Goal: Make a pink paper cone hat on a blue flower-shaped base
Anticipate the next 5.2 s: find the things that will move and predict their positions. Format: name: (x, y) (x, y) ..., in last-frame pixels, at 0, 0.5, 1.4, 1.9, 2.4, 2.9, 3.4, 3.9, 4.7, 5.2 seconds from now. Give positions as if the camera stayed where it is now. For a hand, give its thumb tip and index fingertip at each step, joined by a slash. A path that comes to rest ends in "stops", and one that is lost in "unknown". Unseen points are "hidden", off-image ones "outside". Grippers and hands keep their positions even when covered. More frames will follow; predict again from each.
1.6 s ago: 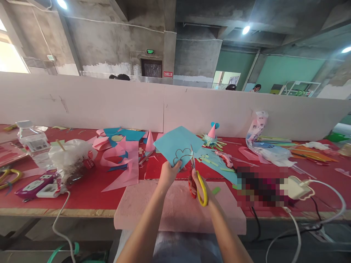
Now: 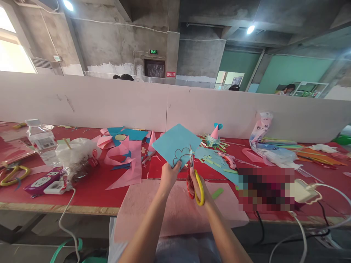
light blue paper with flower outline: (177, 145) (181, 145) (182, 145) (183, 146) (181, 142) (183, 143) (184, 144) (184, 144) (191, 146) (190, 145)
left hand: (181, 161)/(185, 167) (182, 161)/(186, 166) (176, 156)/(176, 157) (181, 153)/(182, 157) (177, 154)/(175, 151) (178, 156)/(178, 156) (180, 157)/(179, 159) (179, 156)/(178, 154) (182, 153)/(176, 164) (180, 151)/(178, 159)

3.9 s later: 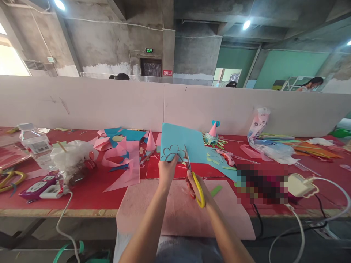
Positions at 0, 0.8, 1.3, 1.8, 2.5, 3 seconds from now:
light blue paper with flower outline: (182, 143) (188, 145) (188, 144) (189, 143) (192, 146) (191, 147)
left hand: (176, 155)/(175, 153) (179, 153)/(173, 164) (177, 150)/(176, 159) (177, 152)/(178, 157) (178, 153)/(178, 160) (176, 153)/(176, 156)

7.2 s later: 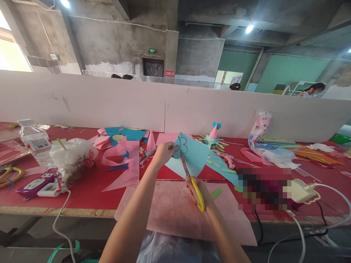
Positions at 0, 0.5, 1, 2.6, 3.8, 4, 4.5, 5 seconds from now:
light blue paper with flower outline: (188, 156) (187, 152) (189, 148) (177, 137) (179, 146) stops
left hand: (176, 147)/(170, 152) (179, 149)/(176, 155) (183, 154)/(183, 157) (172, 149)/(172, 150) (183, 157)/(182, 157) (184, 157)/(183, 158) (184, 157)/(184, 158) (185, 159)/(186, 163)

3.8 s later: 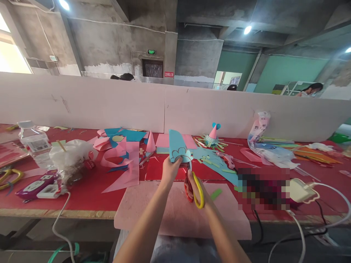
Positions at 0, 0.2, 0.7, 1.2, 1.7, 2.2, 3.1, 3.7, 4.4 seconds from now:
left hand: (182, 158)/(182, 158) (183, 158)/(183, 158) (184, 158)/(183, 159) (185, 159)/(185, 163) (184, 158)/(184, 163) (183, 158)/(181, 162) (178, 153)/(177, 158) (179, 153)/(178, 156) (175, 150)/(175, 156)

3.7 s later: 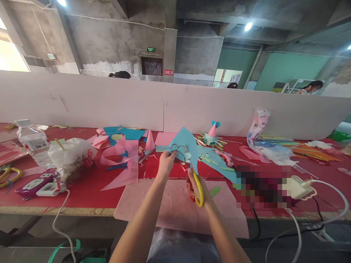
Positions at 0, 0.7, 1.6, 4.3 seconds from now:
light blue paper with flower outline: (184, 147) (182, 144) (188, 149) (194, 155)
left hand: (178, 151)/(177, 154) (173, 148)/(173, 154) (172, 146)/(173, 151) (177, 151)/(175, 156)
right hand: (187, 170)/(189, 183) (194, 169)/(187, 184) (196, 172)/(191, 185) (191, 171)/(191, 182)

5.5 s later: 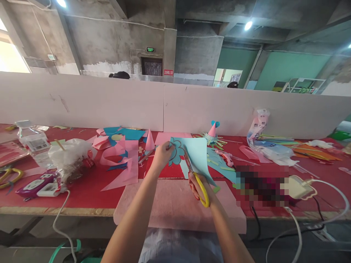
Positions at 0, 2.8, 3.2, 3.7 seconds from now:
light blue paper with flower outline: (190, 156) (174, 152) (176, 153) (179, 155)
left hand: (173, 147)/(169, 152) (173, 146)/(169, 150) (174, 149)/(173, 150) (178, 150)/(177, 151)

